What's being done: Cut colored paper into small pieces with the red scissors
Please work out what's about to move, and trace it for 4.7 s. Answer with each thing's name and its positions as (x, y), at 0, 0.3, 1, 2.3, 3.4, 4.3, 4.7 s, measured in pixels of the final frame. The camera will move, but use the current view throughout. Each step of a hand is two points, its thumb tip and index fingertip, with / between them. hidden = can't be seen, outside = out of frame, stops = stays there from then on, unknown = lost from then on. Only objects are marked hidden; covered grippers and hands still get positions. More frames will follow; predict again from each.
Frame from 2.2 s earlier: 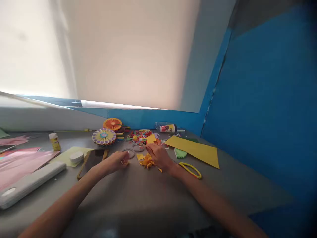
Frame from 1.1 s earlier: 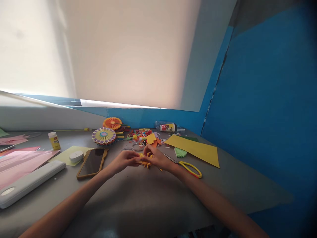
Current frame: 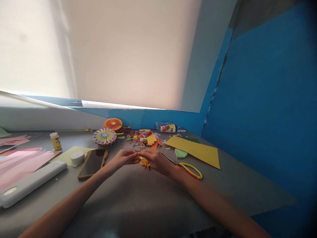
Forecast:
long orange paper strip: (155, 146) (155, 146) (155, 146) (155, 146) (155, 146) (148, 147) (146, 148)
left hand: (138, 154)/(141, 157) (137, 153)/(141, 155) (141, 157)/(143, 158) (140, 156)/(141, 158) (143, 152)/(143, 157) (140, 156)/(138, 163) (142, 152)/(144, 147)
right hand: (145, 158)/(136, 155) (146, 158)/(136, 156) (141, 154)/(142, 159) (147, 156)/(140, 157) (142, 152)/(143, 159) unknown

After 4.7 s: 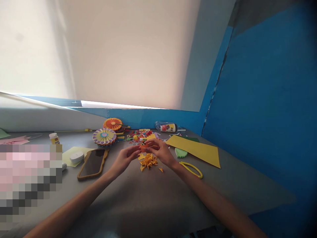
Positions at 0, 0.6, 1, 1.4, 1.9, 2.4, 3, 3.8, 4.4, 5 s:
long orange paper strip: (145, 148) (142, 151) (143, 152) (142, 154) (142, 153) (142, 155) (145, 157) (145, 158) (141, 152) (145, 156)
left hand: (141, 152)/(144, 148) (140, 152)/(144, 149) (141, 152)/(144, 152) (140, 153)/(143, 153) (141, 156)/(142, 154) (143, 158)/(142, 158) (142, 154)/(145, 155) (142, 154)/(144, 155) (141, 156)/(142, 153) (139, 154)/(139, 158)
right hand: (146, 148)/(145, 143) (142, 154)/(143, 146) (141, 156)/(142, 146) (142, 154)/(142, 150) (143, 151)/(143, 152) (141, 155)/(142, 157) (142, 151)/(143, 154) (147, 153)/(140, 153) (146, 154)/(137, 146) (142, 154)/(137, 152)

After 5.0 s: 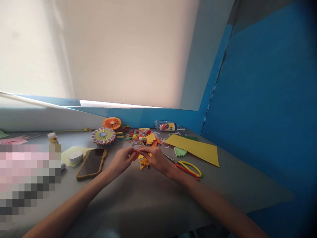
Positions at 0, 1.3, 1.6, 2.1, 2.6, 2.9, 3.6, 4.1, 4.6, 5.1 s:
long orange paper strip: (144, 155) (152, 148) (154, 144) stops
small orange paper piece: (136, 153) (137, 155) (137, 153) (139, 156) (140, 158) (140, 158) (139, 153) (138, 156) (138, 154) (140, 152)
right hand: (142, 153)/(136, 151) (155, 140)/(151, 136) (144, 155)/(138, 153) (146, 151)/(139, 150) (142, 153)/(144, 159) (142, 154)/(143, 159) (142, 154)/(138, 153) (145, 154)/(137, 152) (145, 155)/(137, 153) (143, 149)/(139, 150)

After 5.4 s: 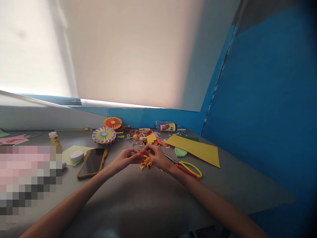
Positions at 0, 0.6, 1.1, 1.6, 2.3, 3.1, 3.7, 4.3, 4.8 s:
left hand: (142, 154)/(143, 156) (140, 152)/(142, 155) (142, 155)/(144, 156) (142, 154)/(144, 157) (140, 152)/(143, 155) (139, 148)/(143, 153) (143, 153)/(144, 159) stops
right hand: (142, 150)/(142, 154) (145, 152)/(140, 152) (143, 151)/(140, 152) (144, 152)/(140, 152) (148, 153)/(139, 152) (148, 144)/(143, 147) (145, 149)/(144, 155) (146, 148)/(147, 155) (145, 150)/(147, 156)

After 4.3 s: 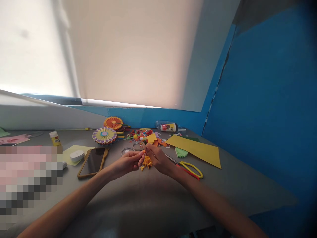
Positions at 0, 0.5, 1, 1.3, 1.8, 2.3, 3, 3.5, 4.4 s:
red and yellow scissors: (183, 166) (183, 166) (183, 166) (182, 167) (164, 152) (137, 155) (138, 156) (139, 156) (141, 155)
small orange paper piece: (144, 155) (144, 154) (143, 150) (142, 149) (135, 142) (126, 133) (129, 138) stops
left hand: (144, 152)/(143, 161) (145, 153)/(147, 161) (143, 151)/(144, 155) (143, 150)/(143, 153) (137, 142)/(138, 146) (128, 135)/(129, 141) (131, 140)/(131, 146) (132, 141)/(131, 147) (129, 140)/(128, 146)
right hand: (146, 148)/(147, 155) (145, 150)/(147, 156) (169, 156)/(174, 157) (188, 176)/(188, 170) (161, 153)/(160, 155) (139, 168)/(131, 161) (138, 157)/(135, 164) (137, 159)/(137, 164) (139, 165)/(140, 163)

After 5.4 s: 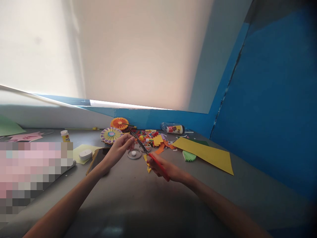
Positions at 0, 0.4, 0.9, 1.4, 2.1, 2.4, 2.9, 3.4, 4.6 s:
red and yellow scissors: (151, 157) (155, 151) (166, 189) stops
small orange paper piece: (134, 138) (135, 138) (137, 138) (141, 143) (143, 143) (144, 144) (145, 148) (144, 149) (145, 146)
left hand: (135, 137)/(134, 144) (135, 138)/(135, 142) (135, 137)/(137, 136) (138, 144)/(140, 143) (141, 145)/(143, 145) (142, 146)/(144, 145) (145, 148)/(149, 148) (144, 148)/(149, 149) (143, 146)/(148, 146)
right hand: (150, 158)/(149, 164) (151, 149)/(151, 156) (168, 187)/(171, 181) (148, 155)/(144, 158) (148, 145)/(141, 142) (148, 147)/(141, 143) (147, 150)/(142, 147) (149, 150)/(143, 147) (151, 144)/(144, 145)

